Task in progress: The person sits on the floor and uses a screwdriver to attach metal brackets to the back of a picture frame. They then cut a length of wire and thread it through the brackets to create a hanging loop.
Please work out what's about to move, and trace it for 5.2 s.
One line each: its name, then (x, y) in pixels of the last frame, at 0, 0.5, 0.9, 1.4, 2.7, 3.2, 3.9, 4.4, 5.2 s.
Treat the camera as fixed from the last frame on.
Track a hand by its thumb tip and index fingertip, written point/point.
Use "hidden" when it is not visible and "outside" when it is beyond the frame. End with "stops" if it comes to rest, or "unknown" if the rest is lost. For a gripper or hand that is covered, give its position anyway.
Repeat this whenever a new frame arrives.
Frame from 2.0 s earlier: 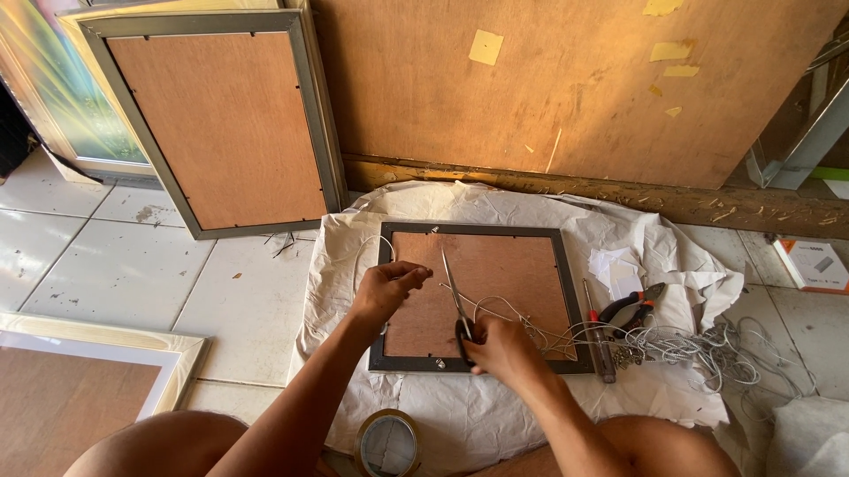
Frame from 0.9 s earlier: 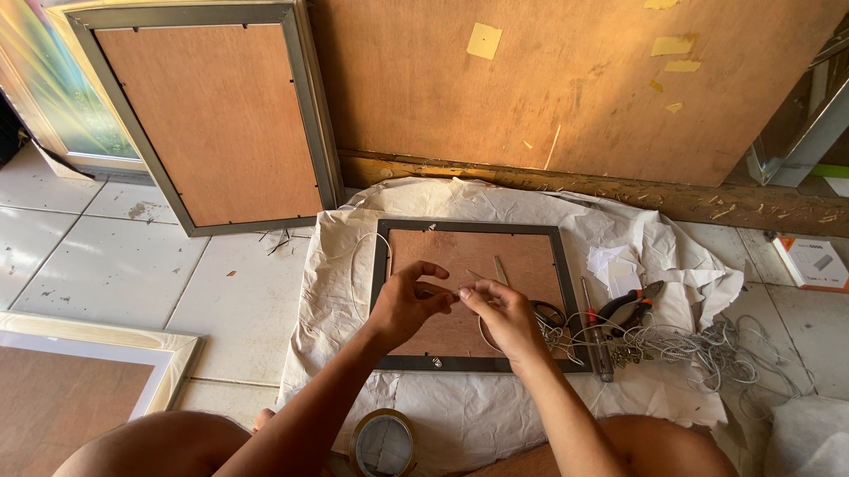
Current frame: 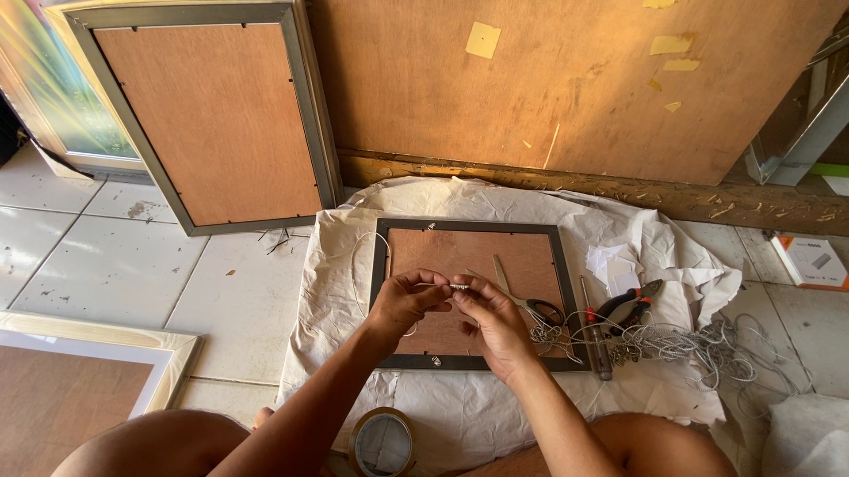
cut length of silver wire: (432, 288) (433, 292) (443, 270) (475, 292) (461, 304) (444, 322) (445, 320) (440, 339) (441, 331)
left hand: (453, 289)/(448, 281) (456, 295)/(452, 289) (438, 294)/(429, 281) (424, 364)/(434, 353) (428, 341)/(422, 345) (425, 309)/(425, 308) (421, 309)/(423, 308) (403, 264)/(405, 264) (422, 282)/(421, 279)
right hand: (456, 295)/(456, 276) (461, 287)/(462, 276) (518, 268)/(516, 265) (446, 350)/(447, 344) (443, 365)/(459, 362) (442, 353)/(456, 353) (449, 369)/(454, 359) (508, 267)/(503, 272) (461, 303)/(458, 314)

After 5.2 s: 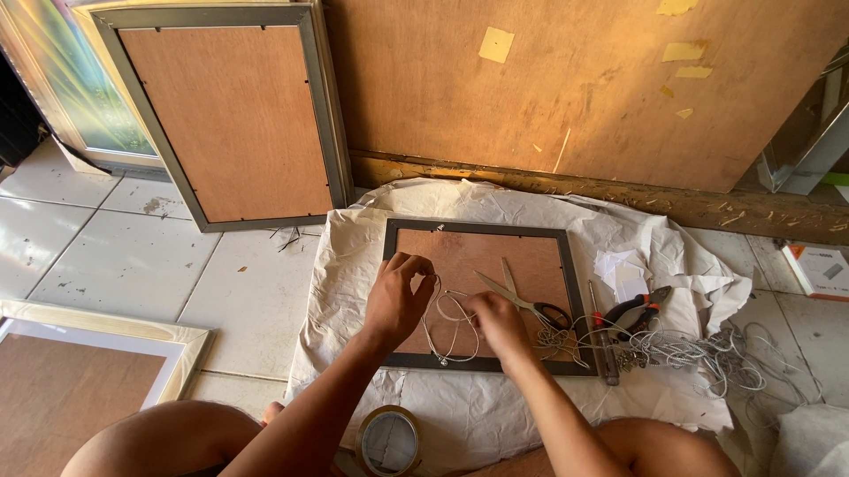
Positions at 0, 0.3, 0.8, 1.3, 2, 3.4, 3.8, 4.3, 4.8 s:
cut length of silver wire: (448, 331) (449, 324) (450, 318) (453, 316) (446, 321) (403, 310) (398, 302) (404, 302) (407, 301)
left hand: (431, 282)/(430, 279) (433, 280)/(435, 276) (440, 273)/(440, 270) (455, 264)/(460, 262) (459, 287)/(461, 312) (429, 245)/(426, 245) (424, 239)/(428, 243) (428, 250)/(429, 248) (428, 246)/(429, 245)
right hand: (468, 304)/(466, 314) (526, 262)/(522, 277) (486, 286)/(475, 261) (493, 264)/(488, 262) (483, 288)/(476, 288) (454, 231)/(453, 230) (446, 233)/(442, 231) stops

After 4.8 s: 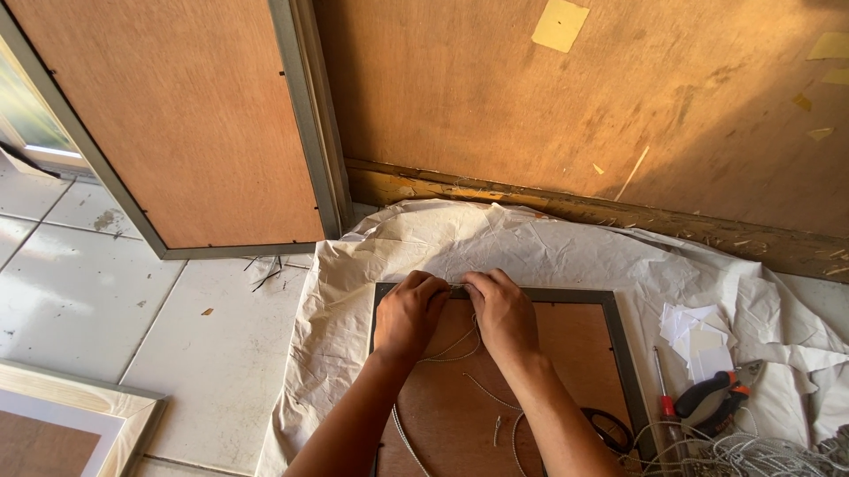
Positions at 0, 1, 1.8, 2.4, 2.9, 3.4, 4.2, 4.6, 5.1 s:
cut length of silver wire: (411, 371) (407, 372) (435, 389) (435, 385) (427, 408) (440, 385) stops
left hand: (442, 295)/(444, 294) (441, 301)/(443, 294) (445, 327)/(433, 325) (446, 312)/(432, 298) (441, 325)/(452, 305) (436, 300)/(428, 303) (443, 306)/(433, 288) (439, 305)/(423, 291) (437, 304)/(424, 289)
right hand: (466, 286)/(460, 281) (461, 298)/(449, 292) (465, 272)/(454, 268) (476, 287)/(484, 277) (464, 286)/(464, 280) (460, 293)/(454, 287) stops

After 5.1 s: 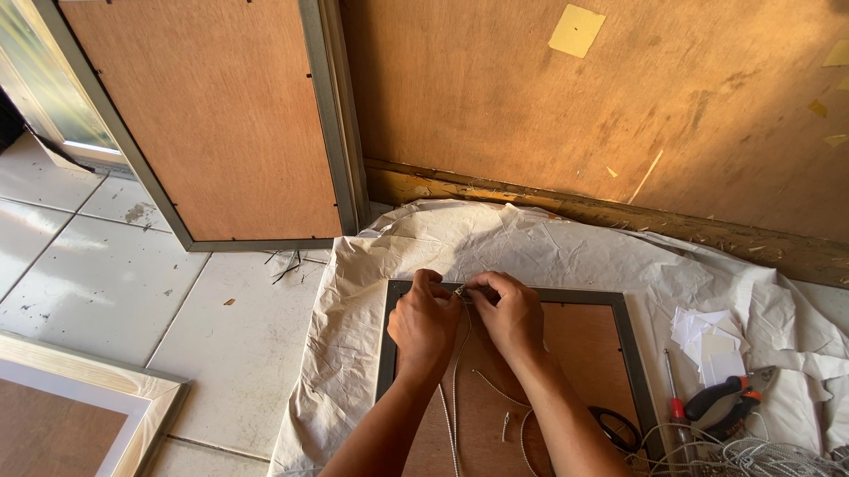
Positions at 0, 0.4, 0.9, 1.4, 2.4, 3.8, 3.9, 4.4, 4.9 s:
left hand: (449, 301)/(436, 286) (450, 302)/(436, 287) (452, 302)/(437, 287) (452, 302)/(437, 288) (446, 298)/(436, 281) (442, 291)/(433, 270) (443, 292)/(434, 271) (445, 286)/(436, 268) (453, 294)/(444, 273)

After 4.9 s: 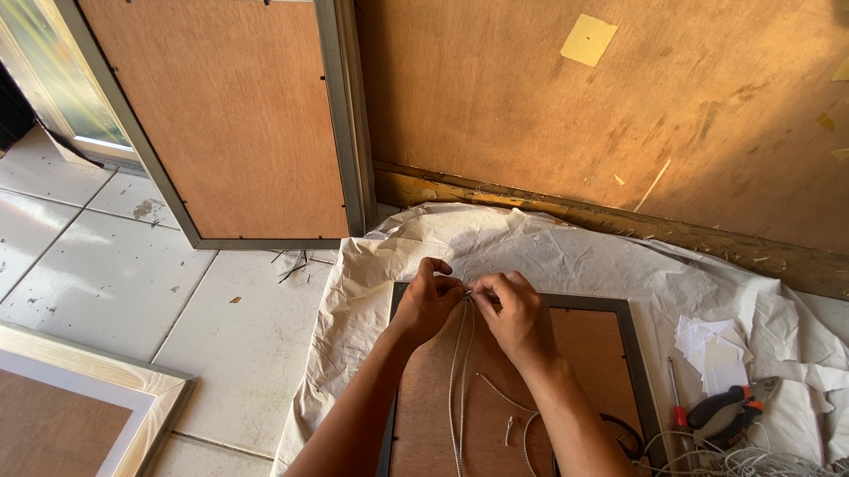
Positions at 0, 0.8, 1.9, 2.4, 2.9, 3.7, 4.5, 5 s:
cut length of silver wire: (458, 379) (461, 380) (459, 379) (458, 379) (460, 380) (460, 387) (447, 395) (449, 400)
left hand: (458, 295)/(449, 274) (459, 293)/(446, 273) (459, 297)/(454, 278) (461, 298)/(461, 292) (457, 303)/(457, 296) (445, 291)/(437, 291) (443, 296)/(438, 300) (444, 389)/(417, 356)
right hand: (476, 292)/(477, 290) (467, 302)/(468, 299) (471, 301)/(477, 282) (472, 299)/(477, 280) (471, 296)/(479, 276) (459, 308)/(472, 305) (443, 315)/(442, 320) (466, 389)/(473, 364)

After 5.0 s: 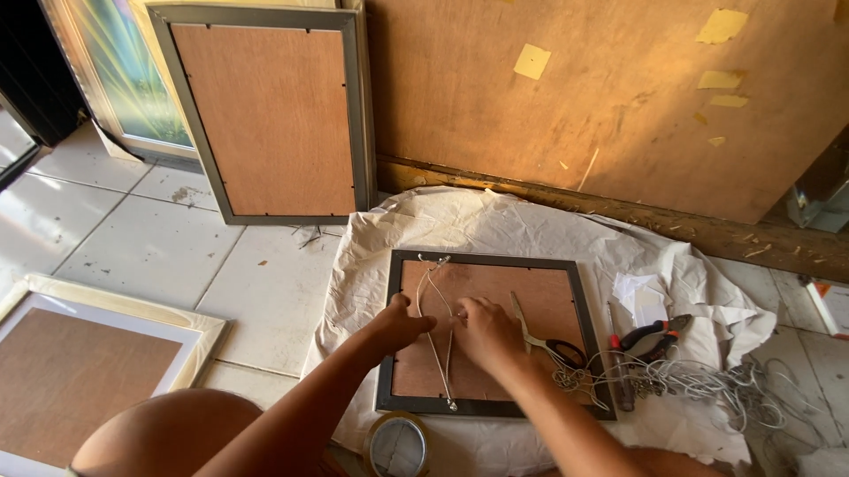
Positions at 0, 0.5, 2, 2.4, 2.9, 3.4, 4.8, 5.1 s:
cut length of silver wire: (439, 333) (426, 330) (417, 328) (422, 330) (411, 317) (409, 324) (416, 319) (416, 319)
roll of tape: (397, 447) (397, 447) (397, 447) (397, 447) (397, 447) (397, 447) (473, 336) (463, 346)
left hand: (435, 324)/(413, 305) (430, 295)/(428, 295) (408, 307)/(410, 286) (433, 309)/(425, 306) (417, 301)/(405, 315) (410, 318)/(393, 294) (480, 357)/(471, 363) (459, 380)/(458, 375)
right hand: (452, 320)/(457, 305) (423, 342)/(411, 328) (437, 260)/(433, 256) (446, 273)/(447, 273) (453, 242)/(453, 241) (439, 292)/(433, 282) (466, 351)/(486, 314) (479, 358)/(469, 324)

